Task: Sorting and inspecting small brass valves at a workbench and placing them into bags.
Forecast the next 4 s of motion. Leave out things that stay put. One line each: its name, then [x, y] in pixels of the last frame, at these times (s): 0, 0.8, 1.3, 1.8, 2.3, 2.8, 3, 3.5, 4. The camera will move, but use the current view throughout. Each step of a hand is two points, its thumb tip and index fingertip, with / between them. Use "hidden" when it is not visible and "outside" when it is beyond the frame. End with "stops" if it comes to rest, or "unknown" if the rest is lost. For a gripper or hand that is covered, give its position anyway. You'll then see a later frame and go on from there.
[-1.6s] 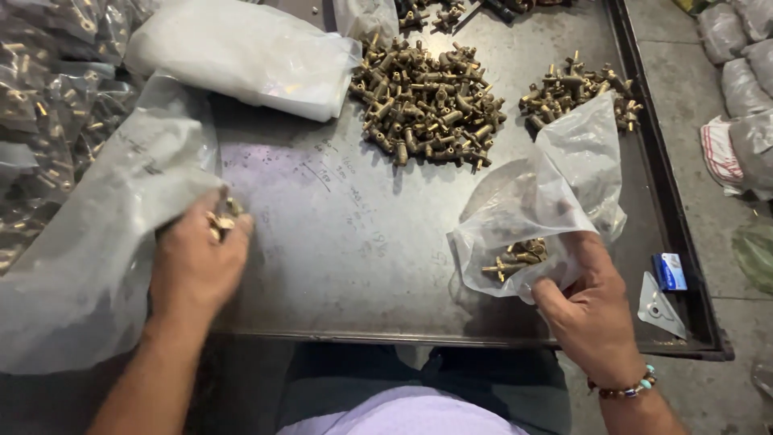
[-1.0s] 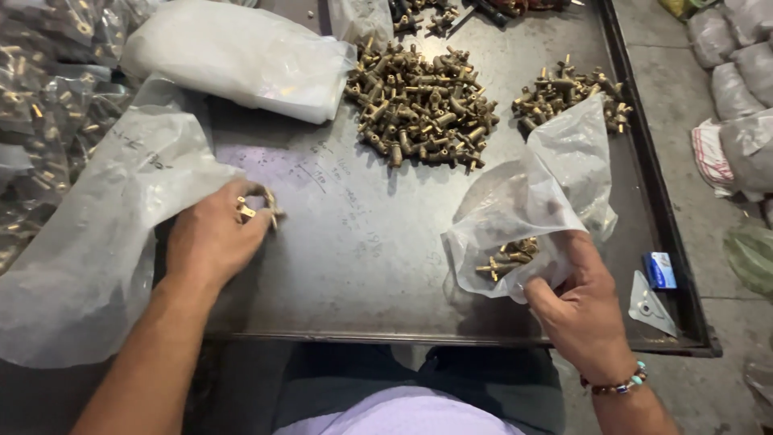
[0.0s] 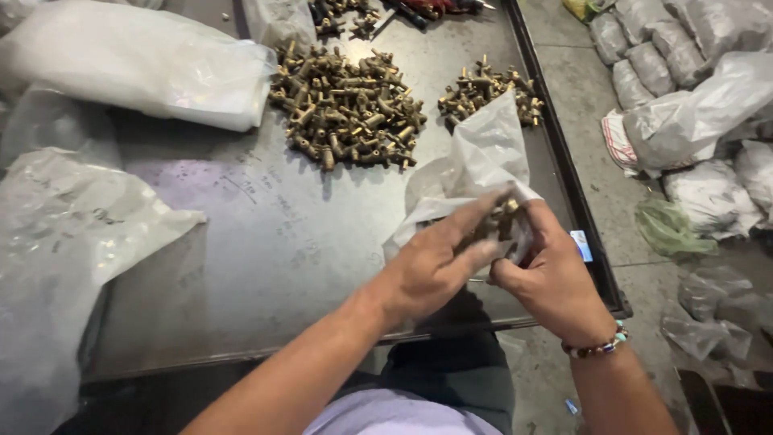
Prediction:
clear plastic bag of valves: [465, 193] [529, 193] [433, 220] [401, 232] [275, 187] [105, 127] [118, 110] stops
large pile of brass valves: [347, 109] [347, 109] [347, 109] [347, 109] [347, 109] [347, 109] [347, 109] [381, 118] [376, 117]
left hand: [494, 247]/[506, 192] [461, 180]/[447, 185] [474, 279]/[419, 135] [401, 211]/[402, 190] unknown
right hand: [493, 264]/[499, 193] [581, 229]/[599, 139] [477, 243]/[477, 209] [475, 260]/[484, 226] [444, 284]/[450, 250] [435, 282]/[439, 247] [441, 279]/[448, 246] [451, 279]/[467, 242] [455, 278]/[471, 243]

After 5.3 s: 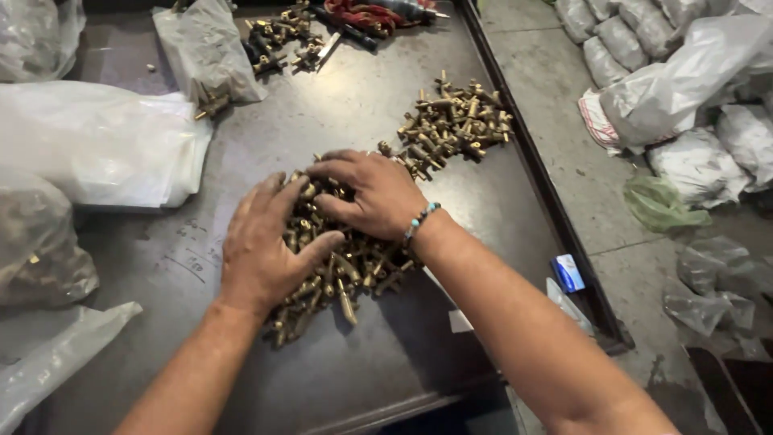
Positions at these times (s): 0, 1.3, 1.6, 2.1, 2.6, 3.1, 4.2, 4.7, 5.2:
large pile of brass valves: [341, 248] [480, 264] stops
brass valve: hidden [420, 355] [430, 337] [427, 353] [396, 348] [397, 341] [381, 330] [377, 360] [363, 360]
left hand: [338, 238]/[298, 178] [401, 381]/[393, 349] [412, 356]/[404, 338] [406, 370]/[396, 344] [371, 361]/[371, 352] [381, 362]/[374, 354] [352, 336]/[360, 357] [367, 375]/[358, 367] [335, 354]/[335, 346]
right hand: [320, 200]/[312, 171] [441, 338]/[437, 304] [448, 354]/[452, 319] [424, 376]/[416, 354] [398, 360]/[393, 341] [413, 332]/[398, 327] [391, 348]/[383, 318] [394, 342]/[398, 361] [421, 341]/[413, 329]

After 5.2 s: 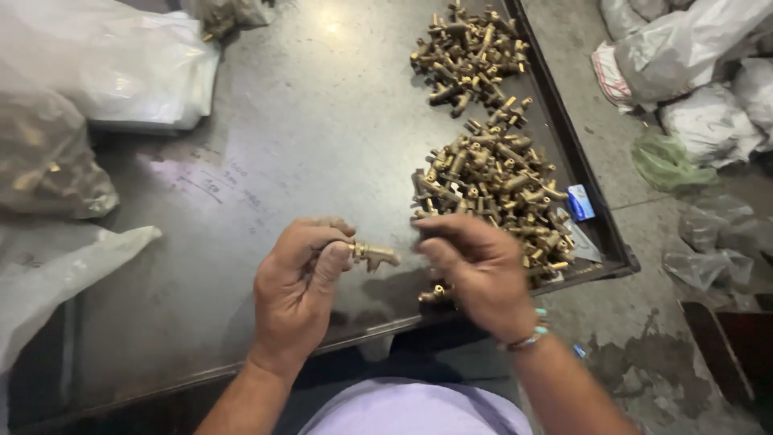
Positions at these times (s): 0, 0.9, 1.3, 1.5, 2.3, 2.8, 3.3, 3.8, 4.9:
brass valve: [372, 255] [341, 273] hidden hidden hidden hidden hidden hidden hidden
brass valve: [435, 296] [419, 248] [392, 252] [382, 262] [391, 256] [389, 268] [389, 270] [396, 265] [397, 264]
left hand: [347, 247]/[346, 243] [374, 271]/[374, 258] [373, 272]/[376, 263] [369, 270]/[364, 259] [361, 258]/[366, 283] [375, 275]/[366, 275] [365, 271]/[366, 296] [370, 278]/[371, 274] [364, 270]/[367, 295]
right hand: [424, 245]/[415, 237] [426, 257]/[425, 249] [414, 260]/[409, 244] [405, 260]/[399, 258] [398, 269]/[390, 245] [412, 261]/[401, 279] [399, 283]/[390, 255] [407, 272]/[398, 257] [405, 278]/[394, 247]

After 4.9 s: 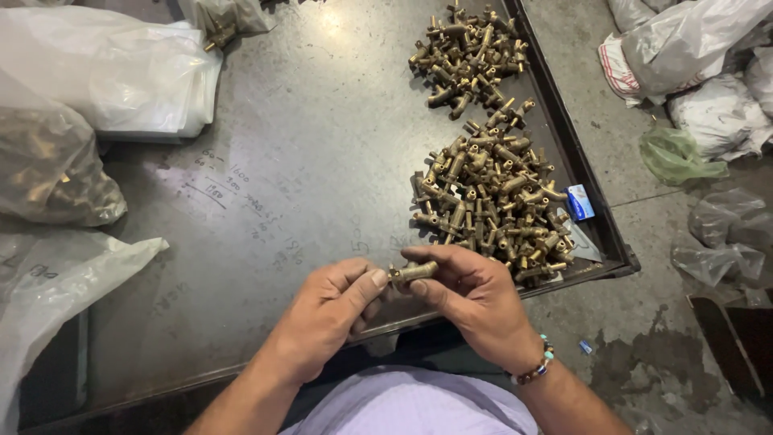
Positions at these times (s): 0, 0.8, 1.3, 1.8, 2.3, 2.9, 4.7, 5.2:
left hand: [378, 277]/[381, 302] [389, 284]/[381, 275] [388, 278]/[379, 293] [395, 281]/[398, 304] [394, 287]/[383, 285] [392, 286]/[384, 284] [342, 239]/[343, 247] [343, 242]/[344, 251]
right hand: [418, 286]/[408, 255] [427, 270]/[412, 275] [425, 274]/[407, 246] [431, 275]/[419, 227] [427, 273]/[420, 279] [427, 266]/[413, 279] [324, 431]/[346, 382] [330, 401]/[340, 380]

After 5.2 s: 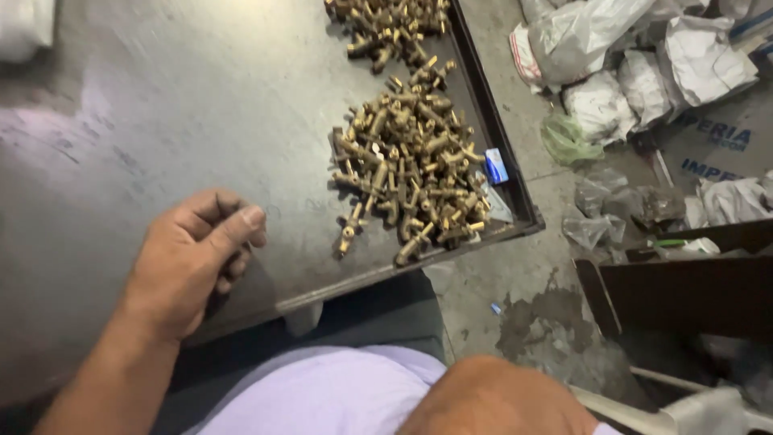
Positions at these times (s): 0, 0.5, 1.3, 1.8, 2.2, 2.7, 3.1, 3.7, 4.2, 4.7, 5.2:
brass valve: hidden hidden [341, 155] [290, 177] [283, 198] [276, 203] [299, 208] [309, 248] [212, 219] [180, 240] [150, 218]
brass valve: hidden hidden hidden hidden hidden hidden hidden [364, 196] [339, 166] [320, 204] [309, 216]
left hand: [254, 218]/[256, 229] [255, 218]/[257, 228] [255, 209]/[257, 215] [266, 209]/[269, 200] [259, 207]/[256, 203] [245, 209]/[254, 234] [272, 222]/[273, 229] [288, 256]/[273, 247] [172, 176]/[203, 179] [239, 232]/[214, 207] [281, 238]/[277, 225]

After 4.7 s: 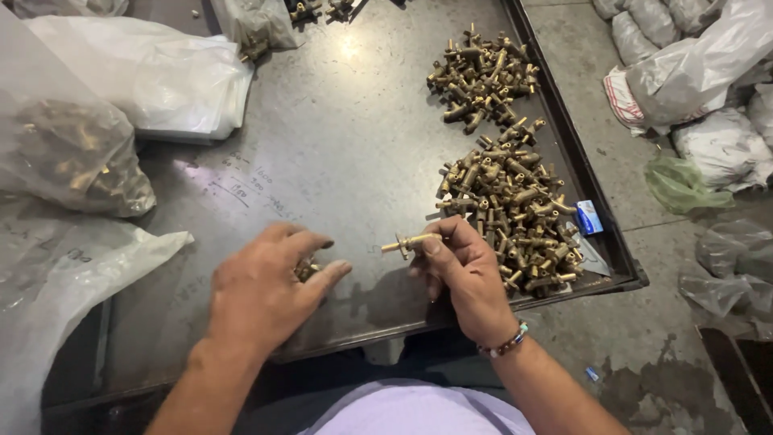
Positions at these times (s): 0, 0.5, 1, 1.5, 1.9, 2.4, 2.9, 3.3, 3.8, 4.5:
brass valve: [304, 269] [289, 251] stops
brass valve: [411, 244] [402, 254] [393, 267] [411, 266] [403, 269] [319, 269] [284, 267] stops
brass valve: hidden hidden hidden hidden hidden [431, 283] [402, 268] [390, 280] [393, 275] [397, 285]
left hand: [347, 265]/[329, 245] [381, 272]/[377, 261] [377, 272]/[368, 273] [380, 276]/[383, 297] [386, 279]/[382, 275] [305, 276]/[292, 275] [349, 286]/[342, 273] [373, 290]/[365, 283] [375, 282]/[359, 301] [383, 294]/[366, 299]
right hand: [432, 241]/[425, 241] [424, 254]/[413, 250] [407, 262]/[393, 261] [414, 280]/[403, 250] [418, 259]/[412, 277] [443, 287]/[428, 266] [420, 271]/[420, 258] [410, 278]/[401, 277] [405, 285]/[398, 274] [412, 280]/[413, 300]

